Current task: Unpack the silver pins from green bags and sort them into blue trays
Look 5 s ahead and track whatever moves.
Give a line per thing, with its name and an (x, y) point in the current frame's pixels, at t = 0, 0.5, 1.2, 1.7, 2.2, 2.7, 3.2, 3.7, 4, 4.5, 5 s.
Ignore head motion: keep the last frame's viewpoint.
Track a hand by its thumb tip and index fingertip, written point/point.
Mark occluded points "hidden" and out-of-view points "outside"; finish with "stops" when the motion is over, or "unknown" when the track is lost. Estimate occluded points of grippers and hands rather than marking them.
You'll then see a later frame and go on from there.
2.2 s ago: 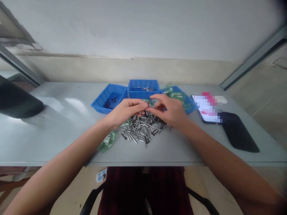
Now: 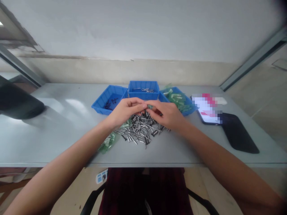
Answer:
small silver pin: (147, 107) (147, 109) (148, 99) hidden hidden hidden hidden hidden hidden hidden hidden
left hand: (148, 105)/(148, 107) (148, 109)/(147, 104) (144, 99)/(145, 108) (111, 78)/(121, 89) (144, 116)/(144, 114) (144, 116)/(144, 114) (145, 115)/(145, 114) (144, 114)/(146, 116) (144, 104)/(143, 105) stops
right hand: (149, 110)/(144, 105) (147, 112)/(143, 112) (154, 101)/(151, 95) (150, 108)/(146, 103) (150, 111)/(147, 111) (149, 112)/(148, 115) (150, 111)/(148, 114) (150, 110)/(148, 114) (148, 113)/(147, 113) (147, 111)/(151, 115) (149, 108)/(148, 109)

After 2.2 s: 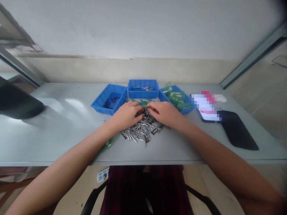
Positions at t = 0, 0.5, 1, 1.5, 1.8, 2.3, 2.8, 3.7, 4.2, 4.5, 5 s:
left hand: (144, 115)/(144, 113) (144, 115)/(145, 114) (145, 115)/(145, 113) (144, 114)/(146, 115) (144, 103)/(143, 105) (145, 104)/(143, 105) (144, 103)/(143, 105) (146, 107)/(147, 105) (148, 106)/(147, 111) (149, 108)/(146, 116) (147, 104)/(148, 97)
right hand: (150, 110)/(147, 111) (149, 112)/(148, 114) (150, 110)/(148, 114) (150, 109)/(148, 113) (148, 112)/(147, 112) (147, 110)/(151, 114) (149, 107)/(148, 108) (149, 108)/(149, 112) (145, 111)/(151, 113) (146, 112)/(145, 101) (148, 106)/(147, 98)

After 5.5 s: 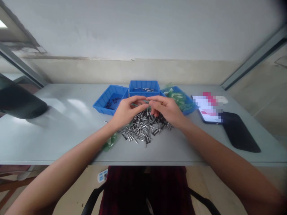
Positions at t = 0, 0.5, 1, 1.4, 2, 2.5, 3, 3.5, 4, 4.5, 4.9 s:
left hand: (149, 105)/(148, 100) (149, 104)/(149, 100) (149, 106)/(150, 103) (147, 101)/(149, 104) (149, 104)/(148, 113) (149, 106)/(151, 110) (150, 108)/(155, 106) (151, 109)/(153, 107) stops
right hand: (149, 101)/(144, 101) (149, 104)/(144, 99) (148, 108)/(147, 103) (148, 107)/(146, 102) (153, 105)/(147, 104) (153, 105)/(148, 104) (153, 107)/(147, 107) (153, 108)/(148, 107) (152, 109)/(145, 107) (152, 108)/(148, 107) (153, 107)/(151, 106)

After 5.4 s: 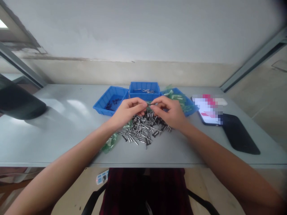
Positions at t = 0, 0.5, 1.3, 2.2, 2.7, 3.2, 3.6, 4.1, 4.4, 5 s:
left hand: (148, 104)/(146, 109) (146, 102)/(145, 106) (148, 105)/(147, 109) (129, 91)/(129, 93) (136, 104)/(137, 102) (144, 119)/(143, 120) (141, 116)/(143, 118) (144, 109)/(147, 108) (149, 109)/(149, 107) (148, 108)/(148, 108)
right hand: (152, 107)/(152, 106) (152, 106)/(151, 104) (152, 106)/(150, 106) (152, 107)/(148, 103) (149, 114)/(146, 113) (153, 115)/(148, 117) (153, 115)/(148, 116) (149, 110)/(149, 111) (150, 108)/(148, 109) (149, 108)/(147, 113)

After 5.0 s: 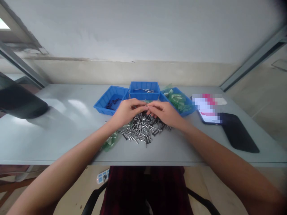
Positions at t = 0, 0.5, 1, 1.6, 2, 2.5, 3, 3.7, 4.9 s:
small silver pin: (147, 106) (143, 99) (140, 97) (145, 104) (146, 107) (147, 108) (147, 107) (140, 100) (144, 103)
left hand: (147, 108)/(148, 107) (144, 102)/(145, 99) (143, 100)/(143, 100) (147, 106)/(145, 107) (146, 110)/(147, 109) (144, 110)/(146, 110) (145, 109)/(145, 109) (143, 101)/(142, 102) (145, 104)/(144, 106)
right hand: (149, 107)/(147, 113) (146, 122)/(141, 98) (145, 123)/(141, 97) (164, 114)/(159, 105) (153, 110)/(143, 104) (152, 110)/(144, 103) (152, 109)/(145, 102) stops

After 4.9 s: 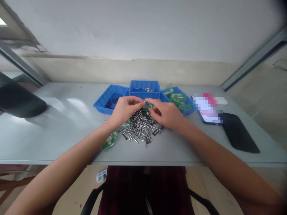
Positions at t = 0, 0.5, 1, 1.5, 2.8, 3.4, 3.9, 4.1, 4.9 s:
small silver pin: (144, 102) (144, 100) (143, 104) (145, 105) (148, 106) (146, 109) (145, 104) (145, 104) (147, 106)
right hand: (152, 109)/(146, 100) (150, 113)/(144, 103) (151, 113)/(142, 103) (151, 111)/(145, 102) (149, 110)/(150, 112) (150, 113)/(142, 106) (151, 110)/(145, 102) stops

